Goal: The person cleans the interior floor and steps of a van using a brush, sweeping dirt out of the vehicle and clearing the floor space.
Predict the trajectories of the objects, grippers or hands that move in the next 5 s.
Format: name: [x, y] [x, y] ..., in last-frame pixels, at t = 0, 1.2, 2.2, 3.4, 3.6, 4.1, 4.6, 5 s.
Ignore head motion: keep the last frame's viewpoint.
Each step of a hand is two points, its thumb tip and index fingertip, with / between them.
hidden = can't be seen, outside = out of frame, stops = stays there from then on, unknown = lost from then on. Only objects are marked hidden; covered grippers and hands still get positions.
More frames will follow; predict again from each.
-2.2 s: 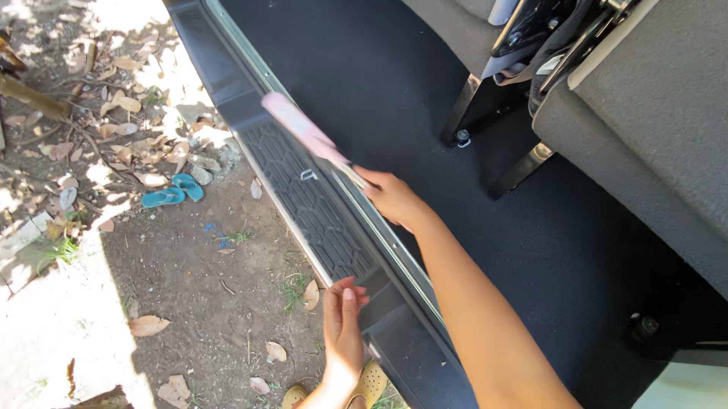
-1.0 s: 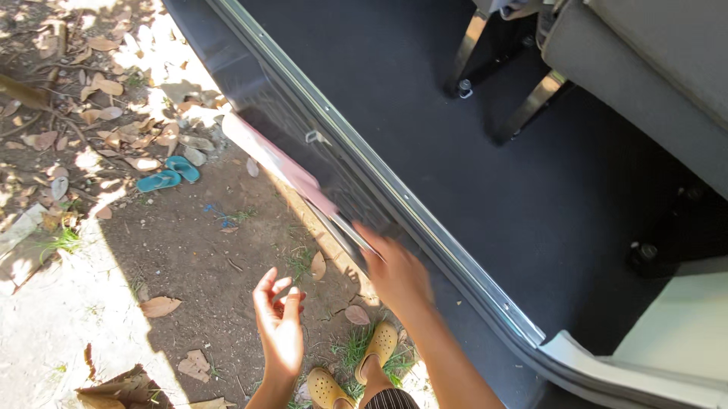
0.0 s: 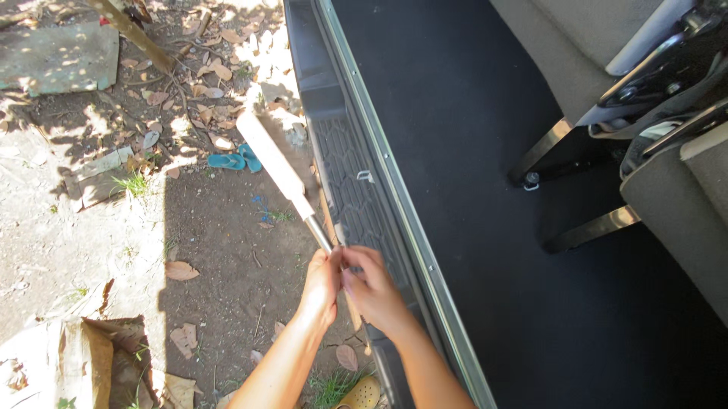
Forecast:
pink hand brush with dark bristles: [301, 204] [396, 125] [404, 200] [459, 110] [536, 109] [432, 97] [403, 183] [402, 306]
left hand: [333, 246]/[342, 249] [404, 161]/[408, 177] [453, 332]/[447, 282] [463, 345]/[446, 264] [465, 359]/[449, 273] [463, 353]/[450, 269] [404, 246]/[420, 247] [371, 321]/[376, 323]
right hand: [350, 276]/[339, 254] [492, 286]/[487, 276] [437, 254]/[436, 235] [452, 156]/[452, 159] [522, 104]/[508, 123] [411, 135]/[411, 127] [395, 261]/[394, 242] [562, 291]/[546, 282]

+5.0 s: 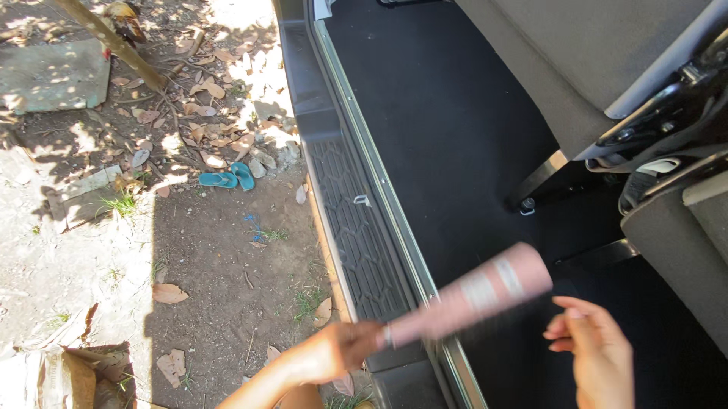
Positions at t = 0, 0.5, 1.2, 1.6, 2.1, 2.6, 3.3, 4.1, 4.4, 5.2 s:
pink hand brush with dark bristles: [409, 327] [383, 211] [321, 133] [419, 168] [349, 135] [395, 103] [334, 7] outside outside [316, 34]
left hand: [380, 342]/[384, 344] [351, 223]/[360, 217] [311, 143]/[307, 142] [417, 190]/[414, 178] [318, 199]/[315, 188] [249, 118]/[255, 117] [285, 34]/[289, 40] [294, 35]/[295, 42] [284, 33]/[284, 42] [296, 46]/[304, 55]
right hand: [564, 311]/[548, 301] [564, 315]/[552, 310] [550, 299]/[538, 295] [426, 208]/[417, 205] [358, 157]/[352, 154] [386, 125]/[391, 121] [350, 25]/[347, 25] outside outside [313, 57]/[308, 67]

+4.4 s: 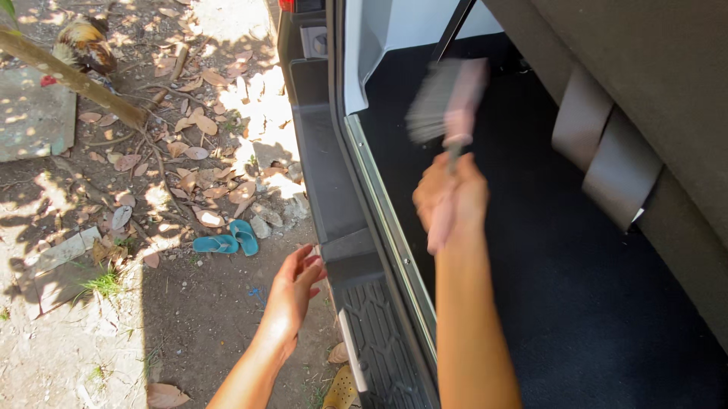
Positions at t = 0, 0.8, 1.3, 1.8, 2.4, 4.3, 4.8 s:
pink hand brush with dark bristles: [457, 134] [351, 205] [257, 95] [277, 126] [274, 138] [263, 206] [273, 147]
left hand: [316, 264]/[311, 250] [326, 234]/[335, 231] [230, 108]/[229, 106] [252, 137]/[257, 141] [246, 147]/[251, 158] [242, 199]/[233, 200] [235, 140]/[253, 148]
right hand: [470, 154]/[446, 164] [352, 249]/[344, 261] [275, 263]/[283, 250] [261, 263]/[265, 254] [239, 248]/[244, 244] [177, 222]/[174, 229] [244, 164]/[265, 168]

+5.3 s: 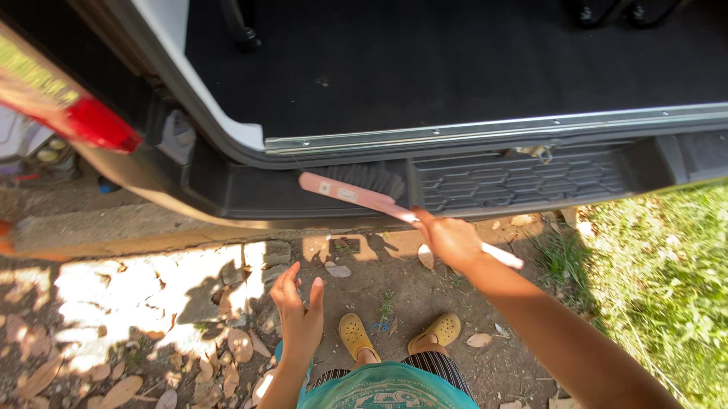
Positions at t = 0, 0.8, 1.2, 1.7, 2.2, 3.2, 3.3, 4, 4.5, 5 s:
pink hand brush with dark bristles: [398, 212] [451, 231] [454, 221] [529, 201] [514, 184] [574, 163] [591, 151] [654, 201] [515, 173] [535, 160]
left hand: [319, 283]/[296, 264] [369, 225]/[349, 206] [388, 216]/[369, 197] [393, 206]/[379, 185] [425, 178]/[408, 158] [516, 93]/[501, 66] [517, 87]/[508, 57] [529, 64]/[531, 56] [534, 56]/[537, 53] [530, 54]/[536, 52]
right hand: [420, 227]/[417, 208] [466, 261]/[466, 269] [465, 238]/[465, 258] [521, 231]/[521, 246] [528, 200]/[529, 215] [591, 183]/[587, 200] [607, 168]/[605, 185] [637, 210]/[620, 215] [529, 188]/[522, 202] [533, 176]/[523, 190]

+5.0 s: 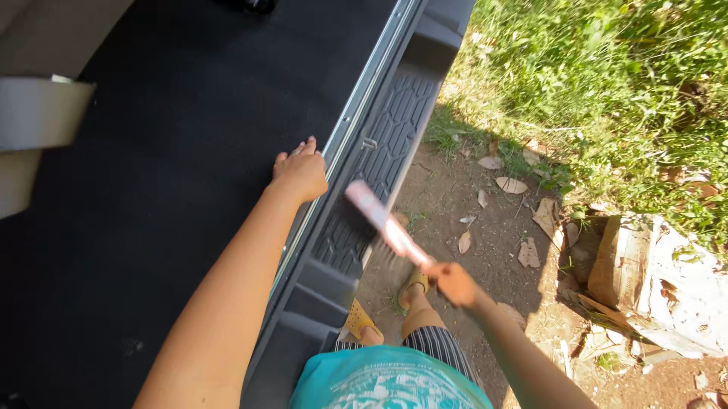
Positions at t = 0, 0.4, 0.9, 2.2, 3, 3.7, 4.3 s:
pink hand brush with dark bristles: [412, 251] [397, 241] [425, 153] [491, 190] [425, 276] [400, 250] [464, 134]
left hand: [316, 175]/[317, 160] [322, 177]/[317, 151] [330, 176]/[315, 157] [331, 177]/[328, 158] [334, 185]/[323, 162] [328, 189]/[313, 165] [333, 182]/[320, 161]
right hand: [426, 272]/[430, 289] [408, 260]/[408, 281] [429, 167]/[428, 183] [491, 203]/[488, 227] [440, 279]/[448, 279] [421, 258]/[429, 265] [475, 158]/[487, 169]

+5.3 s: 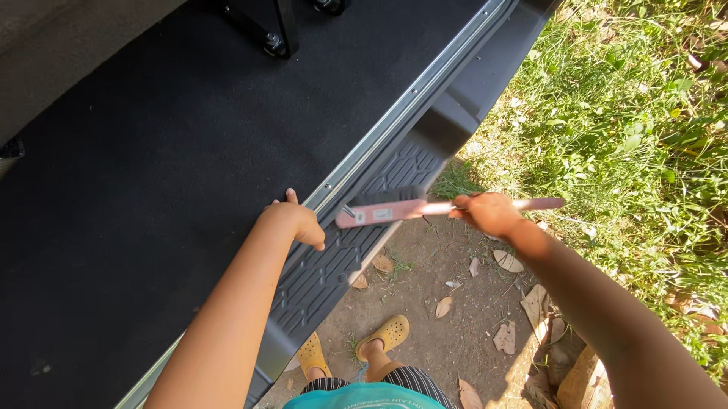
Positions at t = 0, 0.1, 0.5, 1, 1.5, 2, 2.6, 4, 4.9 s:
pink hand brush with dark bristles: [435, 209] [454, 193] [468, 206] [450, 211] [448, 216] [467, 197] [534, 93] [537, 154] [446, 109]
left hand: [319, 247]/[305, 214] [320, 245]/[305, 212] [319, 238]/[304, 213] [313, 234]/[301, 216] [312, 232]/[291, 215] [321, 216]/[291, 202] [389, 132]/[364, 77] [366, 123]/[345, 85] [369, 140]/[352, 93]
right hand: [452, 217]/[458, 210] [468, 203]/[475, 196] [466, 229]/[472, 235] [430, 226]/[426, 230] [447, 235]/[440, 239] [461, 217]/[460, 222] [534, 116]/[545, 103] [530, 180]/[535, 169] [447, 115]/[452, 104]

